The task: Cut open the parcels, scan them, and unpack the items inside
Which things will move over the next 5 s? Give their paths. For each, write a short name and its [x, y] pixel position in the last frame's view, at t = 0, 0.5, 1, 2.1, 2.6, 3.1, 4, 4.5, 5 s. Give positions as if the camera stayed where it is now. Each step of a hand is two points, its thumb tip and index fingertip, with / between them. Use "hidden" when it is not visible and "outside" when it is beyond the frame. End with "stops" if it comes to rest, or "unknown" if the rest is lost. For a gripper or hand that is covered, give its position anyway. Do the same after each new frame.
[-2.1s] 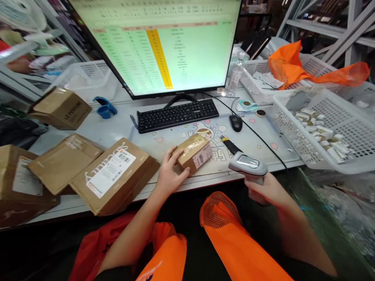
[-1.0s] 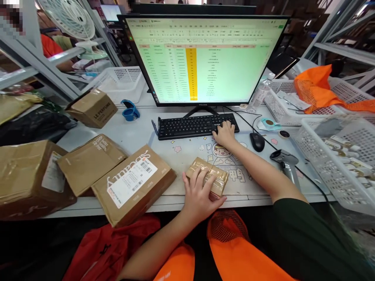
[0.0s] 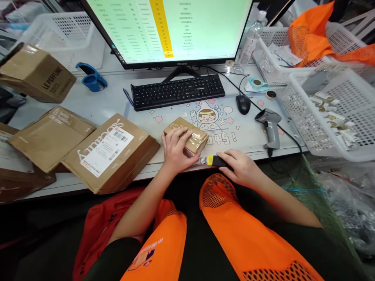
black and yellow utility knife: [216, 161] [218, 146] [217, 155] [216, 148] [251, 142] [215, 155] [244, 130] [208, 145] [241, 122]
left hand: [199, 152]/[192, 134] [197, 152]/[193, 135] [195, 152]/[190, 132] [195, 152]/[193, 134] [189, 147]/[181, 134] [199, 153]/[192, 134] [198, 157]/[190, 138] [194, 152]/[191, 151] [191, 153]/[191, 151]
right hand: [222, 166]/[218, 153] [219, 153]/[216, 142] [219, 160]/[217, 148] [217, 153]/[215, 142] [248, 148]/[249, 136] [218, 162]/[215, 150] [243, 136]/[242, 126] [213, 150]/[210, 138] [241, 126]/[241, 123]

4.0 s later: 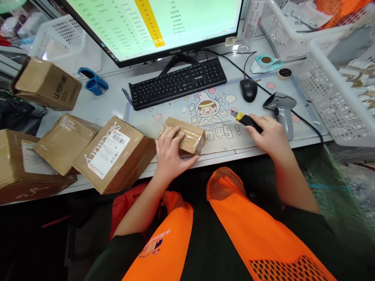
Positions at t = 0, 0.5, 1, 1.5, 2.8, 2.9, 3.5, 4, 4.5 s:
small taped cardboard parcel: [185, 137] [190, 137] [187, 139] [197, 140] [190, 149] [189, 148] [203, 151] [199, 150] [195, 159]
black and yellow utility knife: [247, 121] [208, 140] [246, 110] [258, 113] stops
round white cosmetic jar: hidden hidden hidden hidden hidden hidden [209, 147] [192, 142] [194, 153]
left hand: [197, 154]/[185, 135] [191, 150]/[189, 149] [188, 151]/[187, 149] [201, 135]/[193, 114] [176, 141]/[174, 129] [177, 139]/[174, 129] [183, 140]/[178, 131] [200, 164]/[200, 151] [197, 177]/[177, 169]
right hand: [246, 128]/[246, 116] [210, 148]/[207, 134] [242, 117]/[244, 113] [202, 122]/[202, 120] [198, 133]/[201, 125] [197, 131]/[198, 128] [216, 142]/[223, 151] [211, 157]/[211, 152] [210, 135]/[210, 132]

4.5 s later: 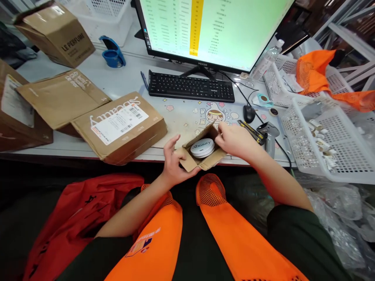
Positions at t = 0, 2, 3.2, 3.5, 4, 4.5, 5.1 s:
round white cosmetic jar: [203, 147] [227, 134] [286, 172] [194, 149] [189, 146] [197, 142] [203, 147]
left hand: [201, 167]/[185, 156] [228, 145]/[228, 128] [214, 173]/[216, 149] [180, 143]/[192, 135] [185, 135]/[197, 135] [189, 131]/[204, 136] [195, 132]/[210, 137]
right hand: [219, 136]/[219, 134] outside [218, 177]/[228, 143] [193, 163]/[201, 149] [185, 147]/[187, 139] [214, 142]/[219, 119] [204, 157]/[200, 136]

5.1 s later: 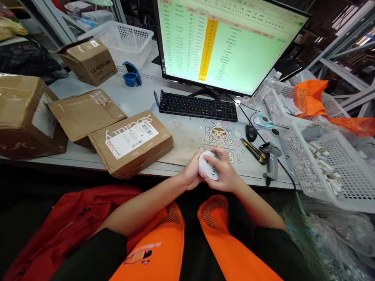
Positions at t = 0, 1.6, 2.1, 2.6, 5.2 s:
grey barcode scanner: [272, 157] [274, 155] [284, 163] [244, 167] [280, 157]
round white cosmetic jar: [208, 165] [212, 157] [203, 147] [205, 153] hidden
long cardboard parcel with white lettering and shipping label: [131, 144] [131, 144] [131, 144] [131, 144] [137, 164]
left hand: [201, 149]/[215, 155] [215, 154]/[210, 147] [203, 145]/[195, 138] [205, 157]/[203, 144] [128, 189]/[103, 174]
right hand: [209, 175]/[207, 154] [274, 157]/[277, 157] [269, 169]/[270, 165] [241, 177]/[242, 170] [275, 160]/[282, 163]

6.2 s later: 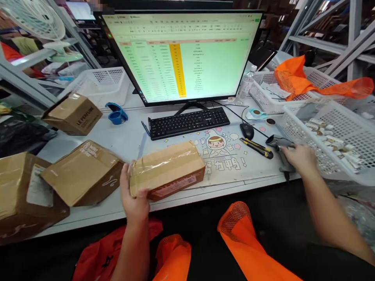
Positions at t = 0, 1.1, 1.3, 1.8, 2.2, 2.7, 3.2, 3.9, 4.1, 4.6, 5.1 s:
black and yellow utility knife: [257, 148] [254, 146] [257, 145] [211, 197] [197, 189] [254, 162] [214, 194] [248, 153] [232, 174] [221, 166] [241, 153]
long cardboard parcel with white lettering and shipping label: [167, 169] [157, 173] [158, 175] [158, 177] [158, 175] [127, 187] [169, 173] [171, 175] [178, 171] [198, 170] [203, 168]
left hand: [146, 183]/[128, 165] [173, 195]/[171, 192] [171, 195]/[170, 193] [170, 197]/[169, 198] [170, 199]/[170, 199] [121, 228]/[102, 210] [142, 182]/[149, 168] [170, 195]/[160, 177] [173, 182]/[162, 172] [198, 186]/[189, 185] [203, 166]/[200, 147]
right hand: [275, 142]/[279, 142] [258, 152]/[264, 147] [258, 151]/[263, 148] [213, 207]/[206, 191] [203, 192]/[197, 176] [248, 169]/[251, 155] [220, 204]/[213, 185] [247, 161]/[244, 147] [241, 188]/[231, 169] [227, 176]/[221, 163] [241, 147]/[240, 141]

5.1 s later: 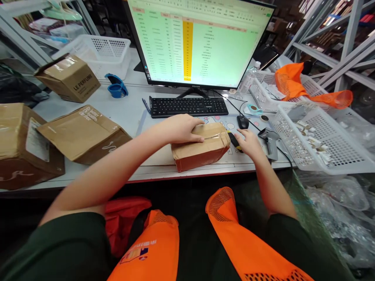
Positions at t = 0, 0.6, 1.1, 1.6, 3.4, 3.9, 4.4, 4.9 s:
grey barcode scanner: [270, 142] [270, 142] [270, 142] [270, 142] [270, 142] [270, 142] [259, 152] [244, 166]
long cardboard parcel with white lettering and shipping label: [200, 146] [195, 140] [198, 143] [193, 141] hidden hidden hidden hidden
white glossy beauty product box: hidden [197, 138] [200, 142] [196, 140] hidden hidden [167, 137] [170, 131]
left hand: [201, 141]/[200, 126] [193, 115]/[192, 118] [191, 115]/[189, 116] [183, 142]/[188, 127] unknown
right hand: [236, 133]/[236, 129] [213, 149]/[217, 139] [220, 161]/[215, 156] [214, 141]/[217, 141] unknown

